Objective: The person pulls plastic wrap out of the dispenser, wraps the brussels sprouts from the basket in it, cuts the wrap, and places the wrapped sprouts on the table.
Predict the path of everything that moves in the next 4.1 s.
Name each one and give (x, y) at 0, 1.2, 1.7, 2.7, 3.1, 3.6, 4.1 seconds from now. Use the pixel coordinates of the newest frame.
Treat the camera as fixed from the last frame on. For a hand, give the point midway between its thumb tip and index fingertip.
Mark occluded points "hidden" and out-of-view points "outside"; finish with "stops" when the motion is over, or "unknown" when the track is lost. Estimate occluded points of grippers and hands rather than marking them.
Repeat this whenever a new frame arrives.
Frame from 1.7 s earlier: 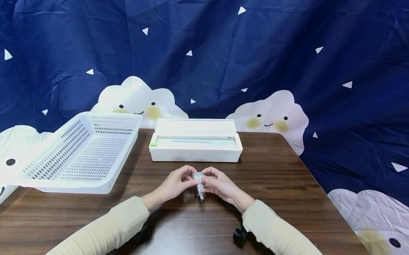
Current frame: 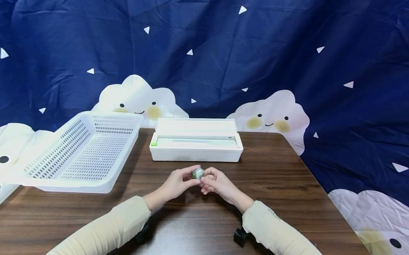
left hand: (205, 173) (202, 175) (202, 178) (203, 170) (199, 166) stops
right hand: (206, 177) (203, 170) (201, 175) (208, 168) (206, 169) (205, 170) (204, 173)

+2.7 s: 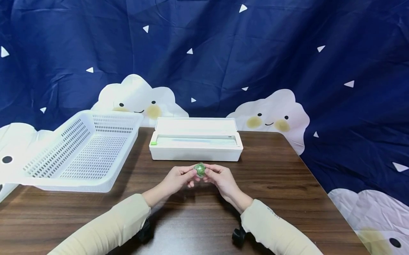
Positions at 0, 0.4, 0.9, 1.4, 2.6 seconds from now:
plastic-wrapped brussels sprout: (200, 169) (197, 168) (196, 170) (195, 172) (196, 181)
left hand: (203, 169) (199, 166) (199, 166) (198, 168) (196, 178)
right hand: (207, 167) (206, 168) (205, 169) (204, 172) (206, 180)

